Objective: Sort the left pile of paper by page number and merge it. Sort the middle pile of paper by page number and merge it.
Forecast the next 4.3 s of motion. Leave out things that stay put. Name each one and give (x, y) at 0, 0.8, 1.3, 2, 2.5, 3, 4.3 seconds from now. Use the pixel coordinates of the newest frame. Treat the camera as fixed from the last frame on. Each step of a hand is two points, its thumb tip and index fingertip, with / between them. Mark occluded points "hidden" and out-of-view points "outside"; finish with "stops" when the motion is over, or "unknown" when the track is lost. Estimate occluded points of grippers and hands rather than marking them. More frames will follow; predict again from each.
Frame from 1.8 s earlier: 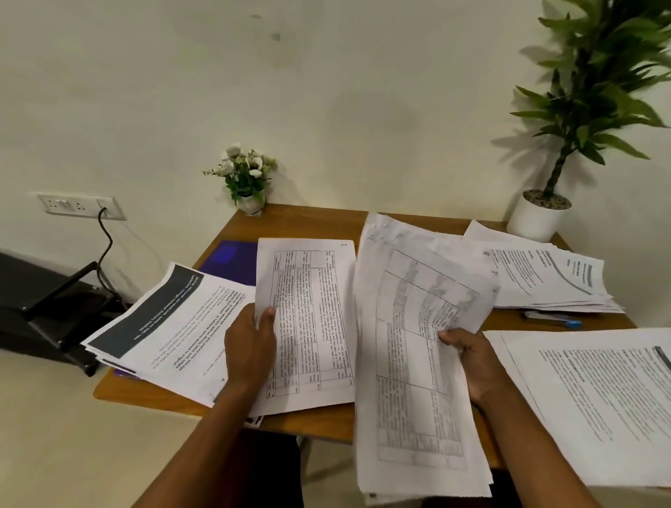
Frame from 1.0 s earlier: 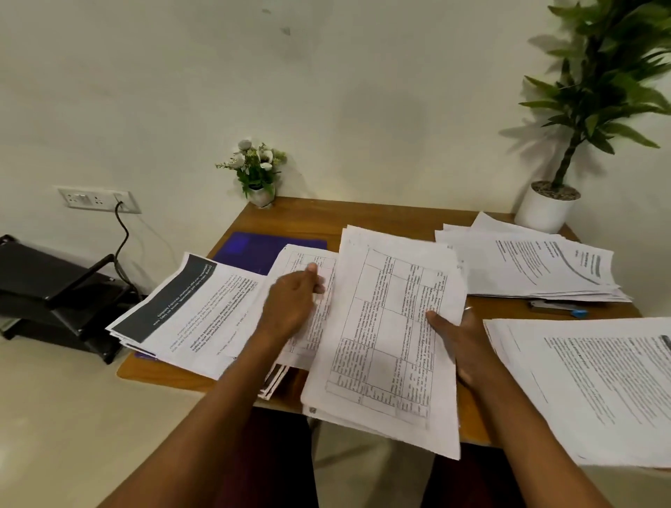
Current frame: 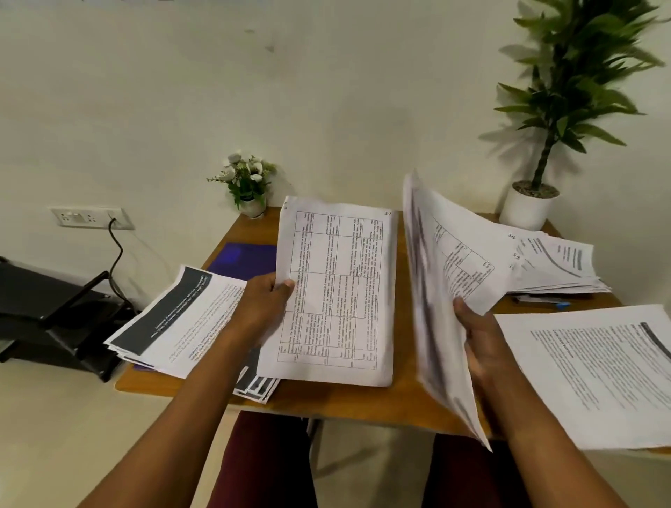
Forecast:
stack of pages printed with tables: (449, 299) (380, 271) (370, 265) (341, 252) (282, 232) (276, 239) (276, 239)
stack of task pages with grey headers: (547, 264) (547, 264) (547, 264) (547, 264) (547, 264) (547, 264) (504, 259)
left hand: (292, 279)/(303, 284) (344, 260)/(335, 255) (342, 295)/(338, 285) (267, 295)/(268, 302) (270, 295)/(271, 301) (270, 296)/(270, 304) (461, 286)/(461, 282)
right hand: (454, 299)/(441, 286) (413, 263)/(425, 242) (396, 289)/(403, 278) (383, 267)/(380, 258) (282, 253)/(281, 242) (283, 253)/(282, 255) (556, 269)/(582, 268)

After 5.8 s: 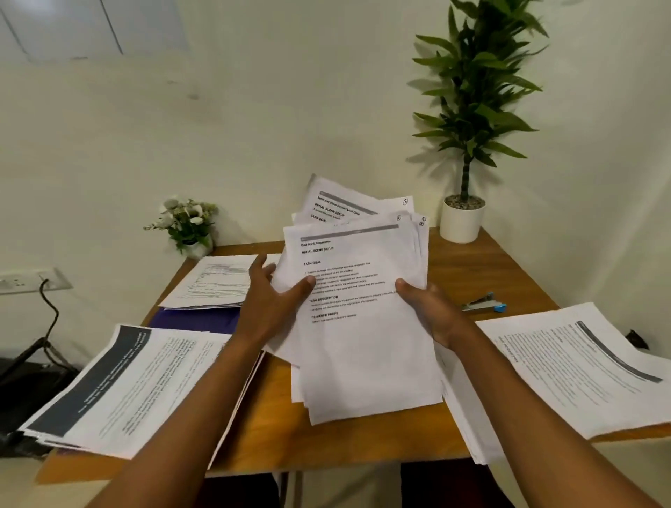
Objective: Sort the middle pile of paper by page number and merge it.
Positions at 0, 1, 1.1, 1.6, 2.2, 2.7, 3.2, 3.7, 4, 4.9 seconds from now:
stack of task pages with grey headers: (362, 309) (334, 292) (333, 291) (329, 295) (332, 315) (346, 375) (342, 376) (342, 379) (337, 381) (346, 379)
task sheet with grey header: hidden hidden hidden hidden hidden hidden (332, 352) (327, 355) (324, 349) (432, 291)
left hand: (311, 277)/(274, 256) (296, 327)/(285, 311) (295, 319)/(282, 302) (284, 307)/(275, 293) (298, 319)/(291, 306) (298, 346)/(296, 342) (301, 339)/(289, 325) (296, 340)/(272, 310) (295, 337)/(265, 311) (285, 342)/(271, 313)
right hand: (395, 279)/(388, 277) (361, 297)/(369, 287) (361, 288)/(370, 290) (358, 284)/(362, 281) (352, 307)/(358, 301) (356, 314)/(373, 299) (365, 314)/(378, 301) (367, 308)/(371, 308) (368, 298)/(375, 296) (440, 276)/(461, 251)

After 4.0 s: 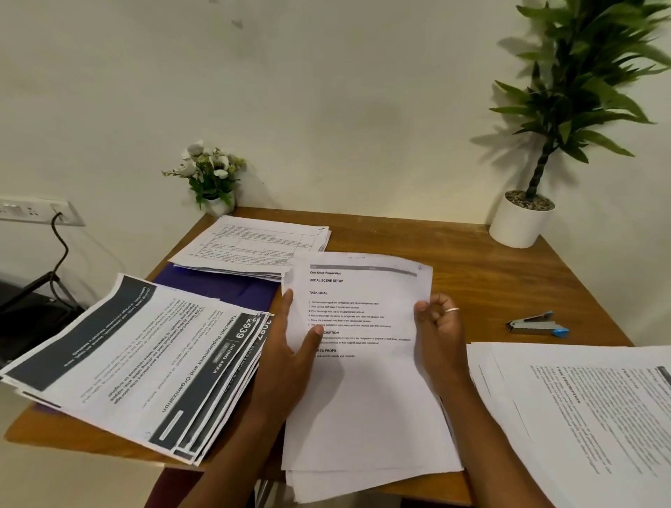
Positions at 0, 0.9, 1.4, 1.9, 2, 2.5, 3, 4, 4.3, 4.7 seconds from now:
stack of task pages with grey headers: (356, 382) (367, 381) (368, 381) (365, 376) (367, 375) (356, 400) (370, 383) (361, 379) (325, 396) (329, 389)
task sheet with grey header: (365, 356) (490, 302) (492, 302) (492, 302) (492, 302) (492, 302) hidden hidden hidden hidden
task sheet with grey header: hidden (381, 373) (393, 381) (384, 407) (383, 405) (448, 321) (486, 310) (544, 333) stops
task sheet with grey header: hidden hidden hidden hidden hidden (367, 426) (390, 392) (371, 369) (384, 375) (423, 345)
left hand: (321, 327)/(289, 290) (307, 329)/(296, 293) (307, 329)/(297, 292) (304, 331)/(285, 288) (305, 329)/(285, 287) (308, 334)/(288, 293) (304, 330)/(286, 288) (291, 323)/(269, 290) (295, 325)/(268, 288) (293, 329)/(269, 295)
right hand: (412, 297)/(418, 295) (492, 283)/(520, 259) (464, 274)/(467, 267) (387, 314)/(412, 290) (387, 317)/(411, 291) (468, 288)/(486, 268) (509, 288)/(529, 272) (414, 297)/(420, 290) (428, 291)/(427, 293) (452, 293)/(466, 272)

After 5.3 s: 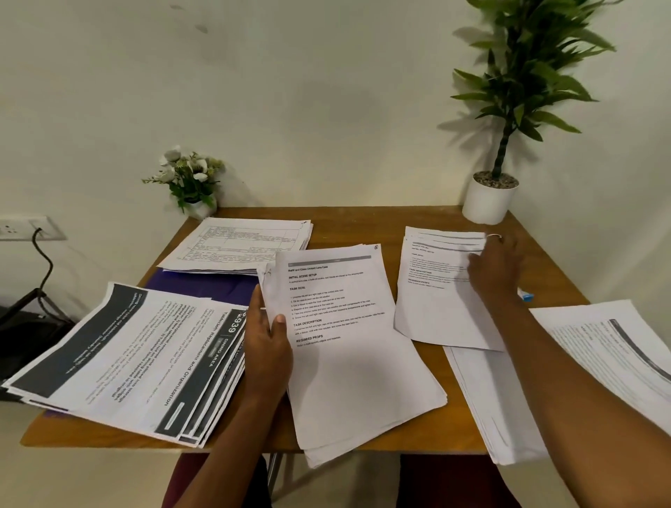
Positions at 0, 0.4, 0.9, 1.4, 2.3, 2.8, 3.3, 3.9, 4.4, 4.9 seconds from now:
stack of task pages with grey headers: (348, 346) (346, 351) (341, 363) (344, 358) (342, 344) (345, 349) (349, 388) (344, 373) (344, 349) (346, 350)
task sheet with grey header: (448, 293) (475, 295) (475, 295) (475, 295) hidden hidden hidden hidden hidden hidden
task sheet with grey header: (351, 337) (347, 339) (342, 333) (395, 248) (475, 297) stops
task sheet with grey header: hidden hidden hidden (343, 355) (342, 343) (343, 347) (363, 286) (392, 275) (450, 292) (448, 300)
right hand: (473, 257)/(485, 244) (381, 284)/(387, 268) (377, 287)/(380, 282) (438, 261)/(432, 255) (373, 281)/(380, 269) (360, 305)/(366, 287) (405, 262)/(403, 261) (444, 253)/(442, 248) (488, 267)/(504, 257) (426, 265)/(435, 250)

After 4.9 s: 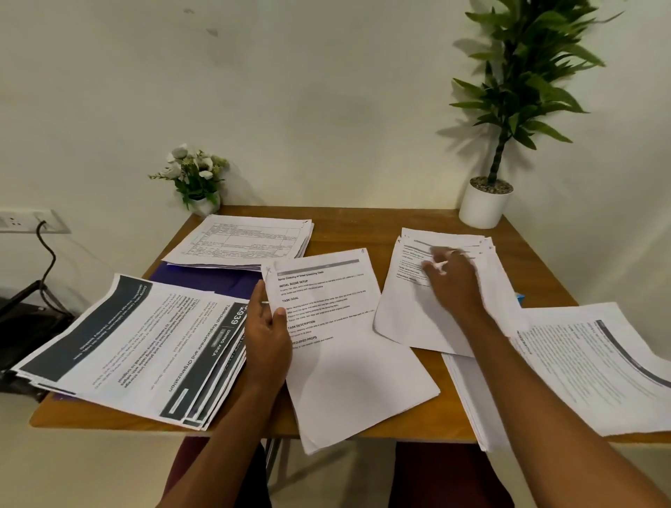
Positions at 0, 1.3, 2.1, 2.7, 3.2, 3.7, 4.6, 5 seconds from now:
stack of task pages with grey headers: (344, 344) (334, 344) (339, 369) (332, 359) (329, 362) (330, 363) (336, 359) (340, 359)
task sheet with grey header: (465, 286) (465, 286) (465, 286) (465, 286) (465, 286) (465, 286) (454, 281) (446, 277)
task sheet with grey header: (435, 295) (435, 295) (443, 293) (433, 271) (428, 238) (371, 269) hidden hidden
left hand: (282, 311)/(261, 284) (283, 301)/(280, 288) (289, 319)/(289, 315) (269, 311)/(278, 305) (264, 309)/(270, 302) (261, 310)/(267, 303) (286, 322)/(267, 299) (285, 321)/(266, 297)
right hand: (422, 264)/(431, 251) (381, 278)/(376, 280) (438, 306)/(489, 283) (473, 270)/(482, 271) (489, 231)/(488, 232) (411, 279)/(409, 281) (454, 304)/(497, 282) (469, 287)/(484, 273)

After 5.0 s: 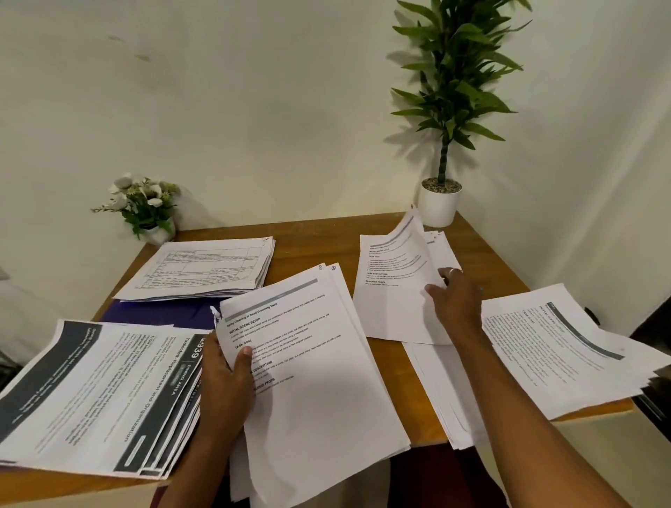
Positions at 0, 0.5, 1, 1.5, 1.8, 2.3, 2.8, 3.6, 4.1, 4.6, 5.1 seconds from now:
stack of task pages with grey headers: (309, 377) (303, 373) (300, 379) (301, 381) (299, 382) (299, 380) (295, 373) (319, 397) (318, 407) (319, 397) (318, 395)
task sheet with grey header: hidden hidden hidden (424, 289) (424, 289) (424, 289) (424, 289) (424, 289) (424, 289) (403, 279) (390, 289)
task sheet with grey header: (398, 283) (393, 256) (422, 217) (348, 276) (349, 288) (350, 292) (349, 302) hidden hidden hidden hidden
left hand: (249, 347)/(227, 325) (239, 346)/(213, 324) (239, 346)/(214, 324) (235, 346)/(223, 327) (235, 347)/(222, 327) (236, 348)/(222, 326) (224, 344)/(222, 327) (268, 351)/(265, 344) (271, 375)/(265, 375) (259, 363)/(258, 360) (258, 365)/(258, 361)
right hand: (428, 286)/(441, 272) (426, 277)/(428, 272) (446, 250)/(448, 246) (383, 302)/(384, 289) (384, 313)/(383, 303) (382, 318)/(387, 321) (374, 324)/(381, 329) (352, 314)/(344, 308) (393, 287)/(396, 283) (421, 302)/(466, 285) (445, 279)/(439, 285)

